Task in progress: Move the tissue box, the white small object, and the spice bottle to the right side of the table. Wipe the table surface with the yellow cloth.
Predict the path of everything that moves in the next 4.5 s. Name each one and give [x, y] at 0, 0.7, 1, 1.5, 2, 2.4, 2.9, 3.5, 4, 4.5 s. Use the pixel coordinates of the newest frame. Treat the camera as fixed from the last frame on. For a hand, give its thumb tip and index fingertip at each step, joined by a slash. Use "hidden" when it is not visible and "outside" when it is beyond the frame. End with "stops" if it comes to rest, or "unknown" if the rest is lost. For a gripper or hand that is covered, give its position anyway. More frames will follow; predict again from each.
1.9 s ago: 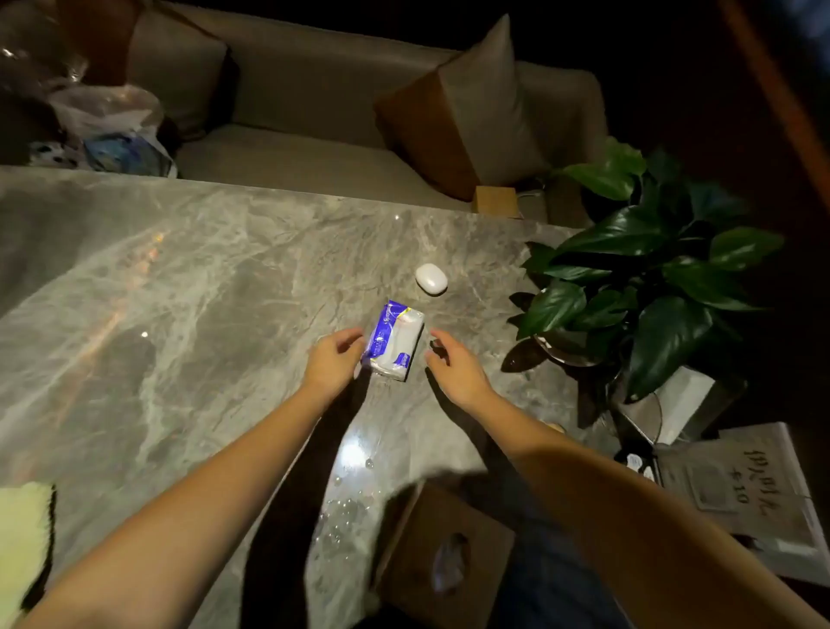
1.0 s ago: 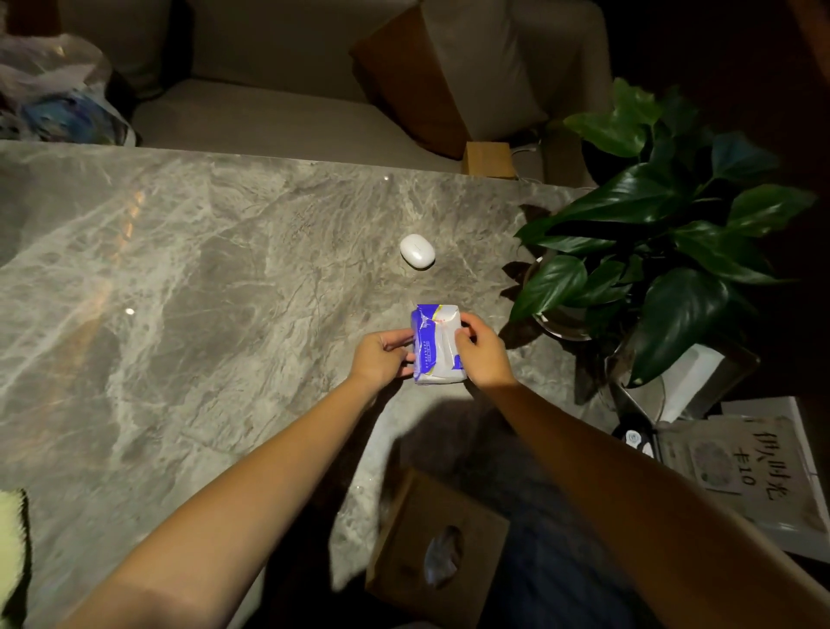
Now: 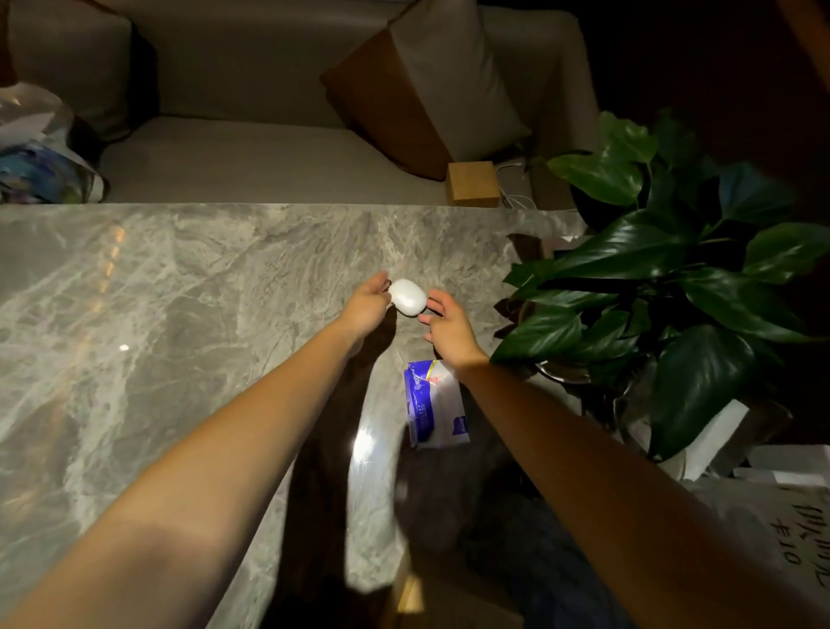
small white oval case: [407, 297] [421, 320] stops
spice bottle with gold cap: [552, 498] [552, 498] [552, 498] [552, 498] [596, 509] [586, 503] [589, 495] stops
left hand: [388, 299]/[383, 277] [403, 329]/[399, 316] [422, 336]/[408, 312] [542, 463]/[534, 464] [600, 491]/[605, 506] [550, 477]/[527, 440] [261, 522]/[242, 455] outside outside outside/[104, 615]
right hand: [427, 323]/[425, 298] [451, 348]/[446, 313] [464, 353]/[469, 325] [594, 449]/[569, 451] [632, 475]/[599, 476] [619, 473]/[602, 471] [409, 463]/[422, 413] [26, 548]/[70, 483] outside outside

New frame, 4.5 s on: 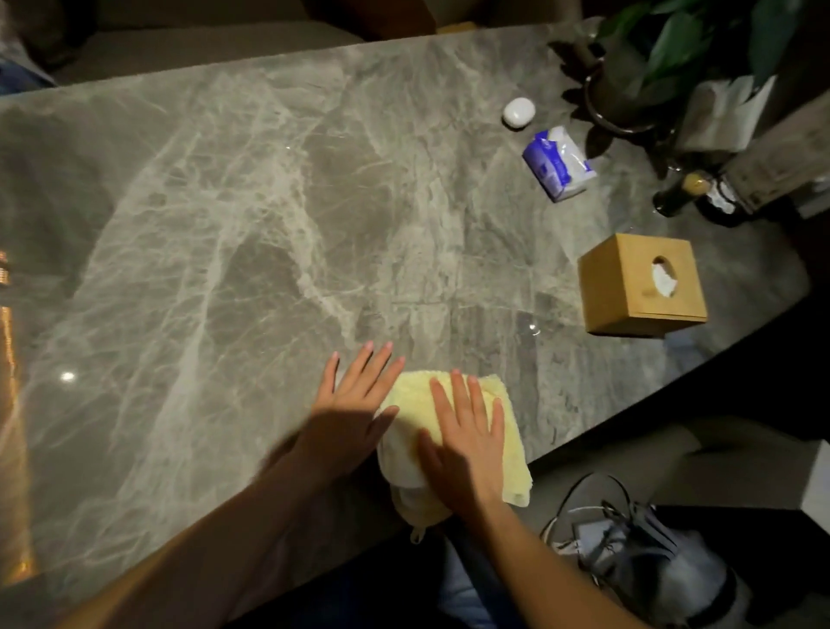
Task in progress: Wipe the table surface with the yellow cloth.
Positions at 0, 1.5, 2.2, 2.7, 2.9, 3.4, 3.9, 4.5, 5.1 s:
yellow cloth: [454, 444] [501, 403] [471, 364] [486, 254] [483, 264] [348, 465] [257, 292] [244, 208] [255, 429]
left hand: [394, 407]/[393, 366] [425, 344]/[429, 299] [409, 405]/[413, 355] [411, 408]/[417, 357] [407, 409]/[413, 359] [195, 395]/[186, 347] [176, 370]/[165, 326] [175, 368]/[164, 324] [208, 326]/[207, 290]
right hand: [423, 435]/[435, 382] [451, 390]/[486, 340] [425, 341]/[464, 302] [447, 234]/[475, 202] [442, 246]/[467, 211] [290, 477]/[307, 403] [209, 293]/[236, 242] [197, 213]/[214, 166] [208, 456]/[219, 387]

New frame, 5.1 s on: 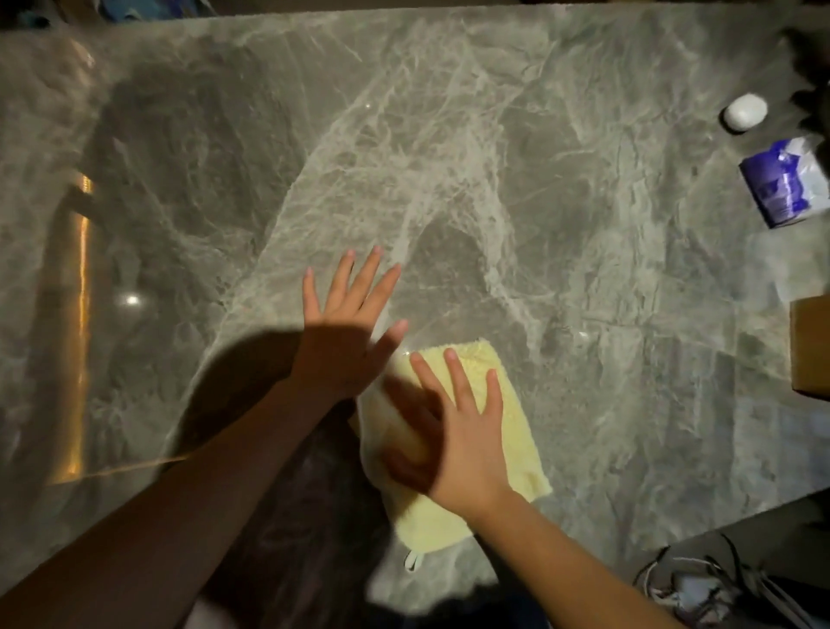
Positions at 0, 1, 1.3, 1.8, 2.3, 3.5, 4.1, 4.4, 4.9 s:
yellow cloth: [449, 441] [560, 85] [556, 122] [516, 362] [539, 237] [527, 199] [410, 288] [371, 366] [469, 499]
left hand: [405, 316]/[393, 271] [447, 263]/[430, 208] [447, 261]/[431, 205] [450, 259]/[433, 204] [433, 253]/[429, 212] [435, 237]/[414, 194] [301, 321]/[275, 257] [297, 323]/[267, 255] [322, 348]/[318, 293]
right hand: [384, 455]/[394, 380] [522, 64]/[539, 32] [513, 107]/[529, 69] [462, 356]/[476, 297] [491, 216]/[511, 169] [481, 190]/[492, 146] [355, 282]/[362, 226] [314, 391]/[298, 333] [431, 535]/[392, 481]

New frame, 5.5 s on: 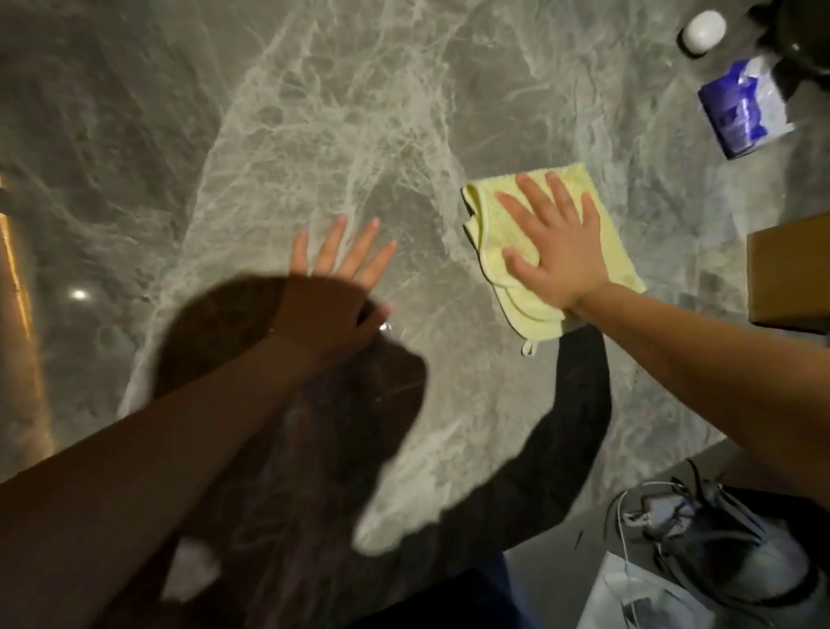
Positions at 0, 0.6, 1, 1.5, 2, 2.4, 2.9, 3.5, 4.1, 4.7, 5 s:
yellow cloth: [550, 250] [593, 144] [551, 278] [583, 430] [690, 273] [655, 190] [521, 395] [506, 283] [530, 100] [472, 269] [380, 395]
left hand: [384, 307]/[384, 247] [464, 282]/[456, 224] [463, 266]/[445, 211] [477, 290]/[487, 244] [499, 252]/[503, 209] [502, 254]/[503, 211] [458, 240]/[457, 188] [402, 243]/[397, 198] [402, 245]/[400, 192] [397, 212]/[384, 171] [397, 260]/[392, 208]
right hand: [503, 249]/[502, 195] [554, 133]/[563, 86] [505, 280]/[506, 228] [542, 434]/[556, 363] [656, 250]/[679, 211] [622, 169]/[647, 130] [459, 413]/[467, 338] [447, 302]/[446, 234] [478, 86]/[497, 36] [415, 286]/[417, 221] [329, 435]/[309, 362]

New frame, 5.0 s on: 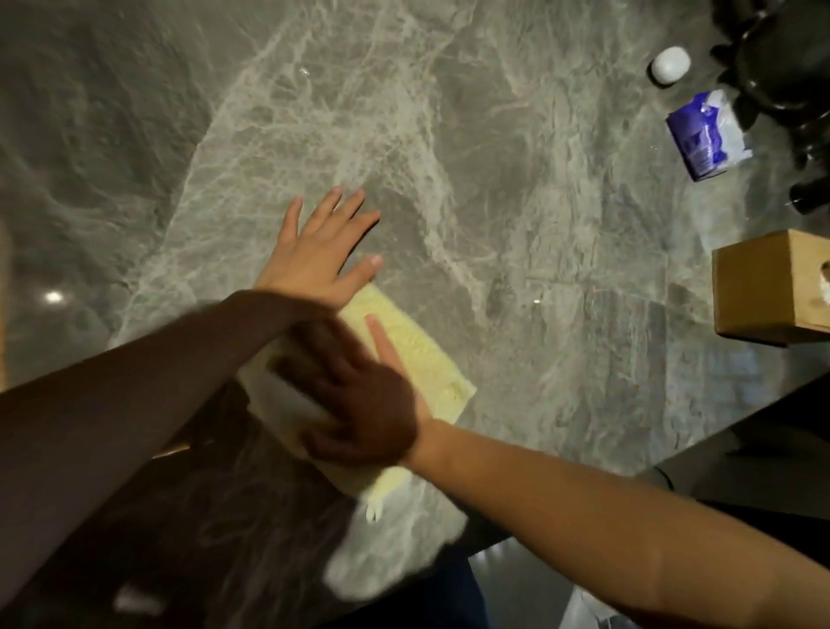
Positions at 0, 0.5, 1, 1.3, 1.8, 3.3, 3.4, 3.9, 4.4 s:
yellow cloth: [357, 389] [408, 315] [494, 103] [497, 23] [506, 104] [598, 174] [583, 128] [548, 48] [622, 241]
left hand: [378, 255]/[376, 207] [398, 183]/[389, 152] [420, 176]/[395, 122] [423, 177]/[398, 122] [423, 170]/[396, 122] [494, 229]/[493, 176] [494, 230]/[493, 175] [494, 225]/[492, 174] [519, 223]/[502, 176]
right hand: [303, 427]/[287, 355] [376, 329]/[352, 282] [466, 106]/[442, 68] [468, 21]/outside [476, 113]/[455, 69] [566, 164]/[575, 125] [552, 117]/[559, 80] [519, 40]/[523, 2] [588, 243]/[589, 197]

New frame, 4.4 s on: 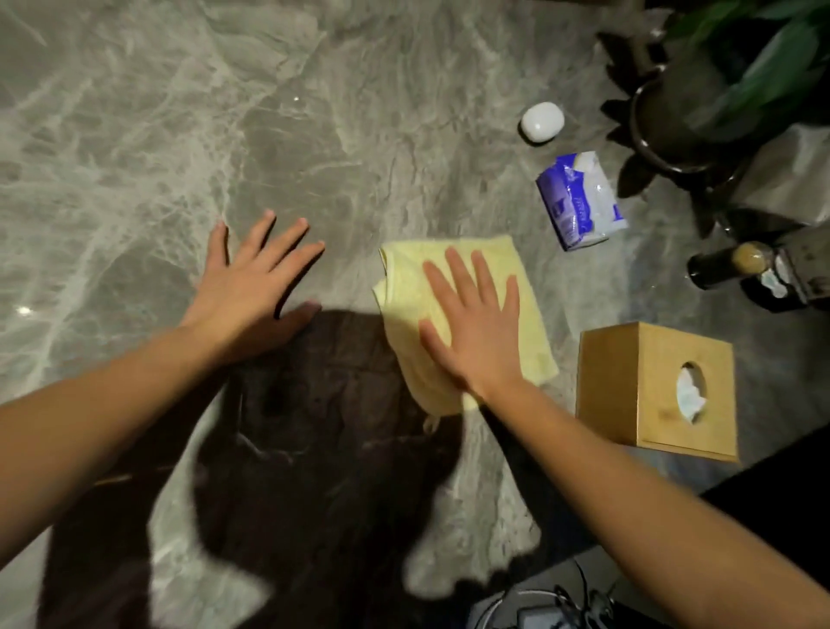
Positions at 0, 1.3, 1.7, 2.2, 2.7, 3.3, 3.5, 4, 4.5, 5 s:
yellow cloth: [464, 322] [407, 80] [406, 65] [453, 213] [480, 351] [308, 262] [246, 217] [167, 357] [9, 527] outside
left hand: [319, 302]/[318, 243] [367, 285]/[365, 221] [368, 280]/[364, 218] [367, 281]/[364, 220] [190, 327]/[177, 261] [111, 332]/[95, 268] [100, 322]/[78, 263] outside outside outside
right hand: [422, 323]/[431, 268] [368, 74]/[379, 29] [365, 51]/[374, 9] [409, 215]/[417, 162] [435, 347]/[450, 289] [256, 258]/[282, 200] [188, 215]/[212, 156] [98, 371]/[122, 292] outside outside

